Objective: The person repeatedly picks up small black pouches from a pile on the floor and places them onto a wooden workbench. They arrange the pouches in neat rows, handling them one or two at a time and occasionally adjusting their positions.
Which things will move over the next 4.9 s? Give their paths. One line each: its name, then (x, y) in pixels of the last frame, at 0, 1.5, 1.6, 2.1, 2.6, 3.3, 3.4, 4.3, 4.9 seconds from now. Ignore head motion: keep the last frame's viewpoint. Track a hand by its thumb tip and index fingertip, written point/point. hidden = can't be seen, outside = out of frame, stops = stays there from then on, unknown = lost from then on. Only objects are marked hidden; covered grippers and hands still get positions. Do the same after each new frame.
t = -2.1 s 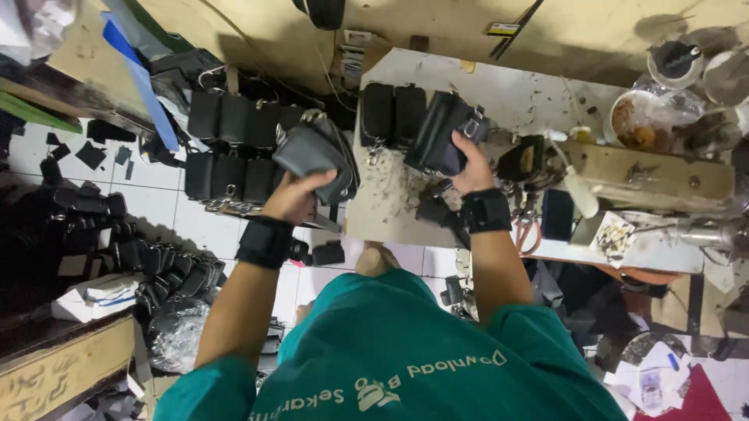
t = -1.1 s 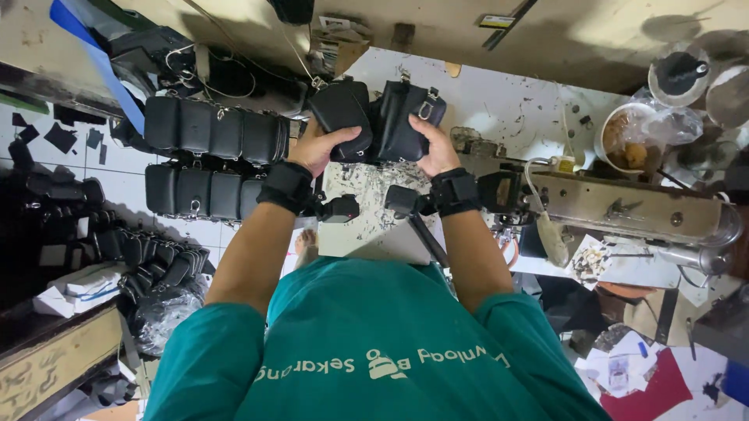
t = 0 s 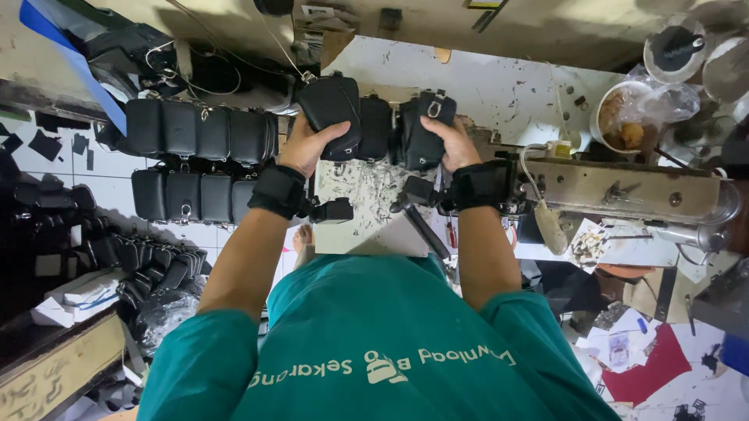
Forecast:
black pouches with metal clasp: (426, 131) (402, 128) (404, 125) (409, 122) stops
black zip pouch: hidden hidden hidden hidden (359, 108) (439, 127) (436, 127) (440, 127) hidden
left hand: (357, 125)/(332, 98) (349, 128)/(327, 100) (350, 129)/(330, 99) (343, 103)/(332, 86) (325, 89)/(322, 78) (340, 120)/(314, 88) (341, 117)/(318, 87) (329, 120)/(316, 96) (329, 117)/(310, 94)
right hand: (421, 120)/(428, 110) (399, 128)/(403, 115) (405, 124)/(414, 109) (338, 123)/(362, 92) (353, 118)/(372, 91) (441, 124)/(449, 114) (436, 125)/(450, 118) (349, 131)/(361, 115) (435, 118)/(443, 102)

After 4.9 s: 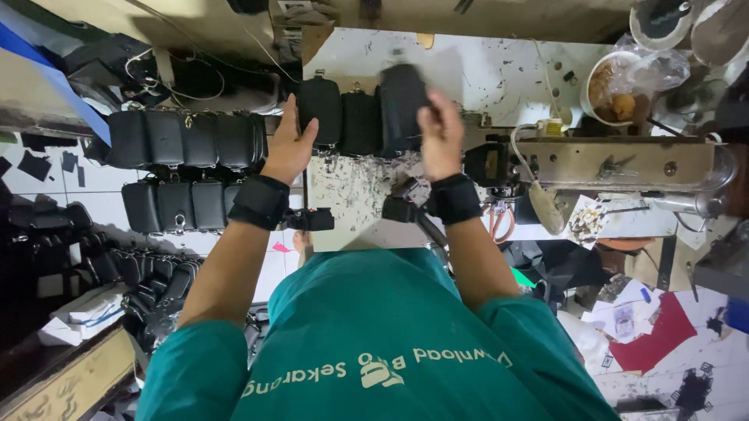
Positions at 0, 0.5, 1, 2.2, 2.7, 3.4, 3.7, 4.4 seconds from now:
black zip pouch: (404, 105) (426, 117) (537, 38) stops
black leather zip pouch: hidden hidden hidden (291, 340) (291, 340) (267, 318) (278, 319) (280, 324)
bunch of black pouches: hidden hidden hidden (307, 349) (307, 349) (279, 332) (293, 332) (296, 341)
left hand: (313, 117)/(291, 95) (313, 120)/(289, 96) (307, 123)/(292, 98) (294, 326)/(291, 321) (310, 357)/(310, 356) (253, 329)/(253, 352) (268, 326)/(270, 334) (274, 339)/(270, 345)
right hand: (419, 111)/(427, 94) (443, 121)/(447, 112) (432, 114)/(451, 101) (305, 291)/(305, 286) (321, 321)/(321, 307) (282, 319)/(275, 300) (292, 309)/(291, 300) (289, 322)/(284, 310)

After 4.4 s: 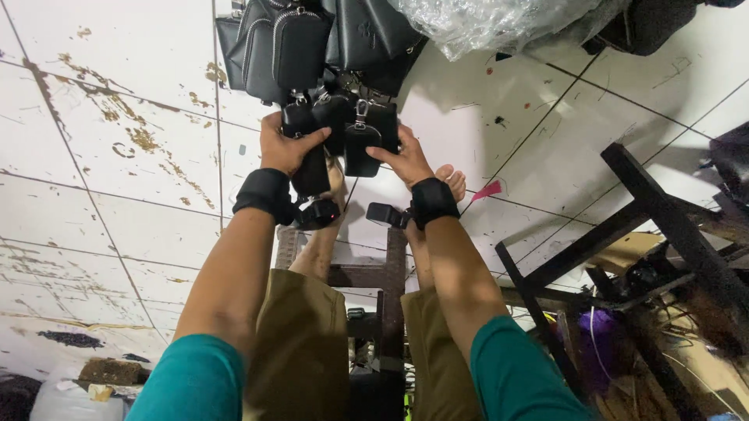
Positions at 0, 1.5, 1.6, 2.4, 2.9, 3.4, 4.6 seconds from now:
black pouch with clasp: (363, 151) (733, 359) outside outside outside outside outside
flat black pouch: (382, 126) (748, 265) outside outside outside outside outside
black leather zip pouch: (334, 120) (575, 213) (676, 219) outside outside outside outside
bunch of black pouches: (304, 150) (485, 270) (542, 273) outside outside (746, 266) outside
left hand: (324, 132)/(300, 121) (656, 299)/(617, 234) outside/(739, 246) outside outside outside outside
right hand: (367, 150)/(378, 130) (741, 357)/outside outside outside outside outside outside

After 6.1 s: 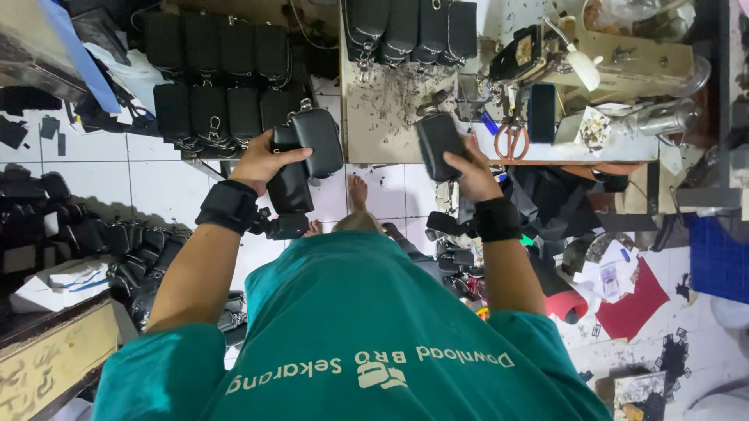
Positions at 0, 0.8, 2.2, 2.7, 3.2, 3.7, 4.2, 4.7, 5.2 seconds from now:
black pouch with clasp: (440, 146) (471, 156) (455, 76) (404, 35) (370, 41) (364, 40) (401, 57) (400, 52) (406, 17)
black leather zip pouch: (318, 143) (318, 134) (306, 105) (313, 47) (320, 49) (310, 52) (308, 51) (307, 53) (370, 52)
bunch of black pouches: (288, 175) (291, 167) (286, 148) (300, 99) (307, 95) (301, 101) (300, 99) (298, 102) (337, 94)
left hand: (313, 153)/(298, 135) (318, 145)/(303, 131) (306, 116)/(292, 108) (310, 61)/(299, 55) (318, 59)/(312, 58) (308, 64)/(304, 63) (308, 63)/(303, 60) (306, 65)/(299, 63) (362, 65)/(347, 51)
right hand: (443, 157)/(446, 132) (473, 160)/(475, 154) (458, 83)/(468, 74) (403, 42)/(424, 27) (365, 58)/(393, 31) (361, 58)/(389, 23) (408, 67)/(425, 46) (410, 56)/(426, 39) (386, 67)/(393, 52)

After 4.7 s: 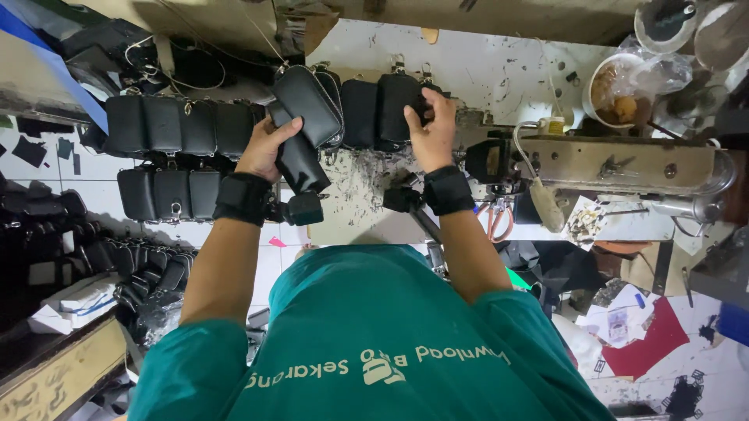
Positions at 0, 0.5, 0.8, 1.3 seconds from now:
black leather zip pouch: (308, 105) (369, 114) (446, 97) (438, 102)
bunch of black pouches: (297, 152) (336, 151) (329, 135) (301, 139)
left hand: (306, 119)/(299, 113) (361, 127)/(346, 109) (340, 118)/(329, 104) (305, 117)/(296, 113)
right hand: (410, 107)/(426, 91) (384, 129)/(392, 114) (454, 113)/(459, 107) (451, 112)/(453, 107)

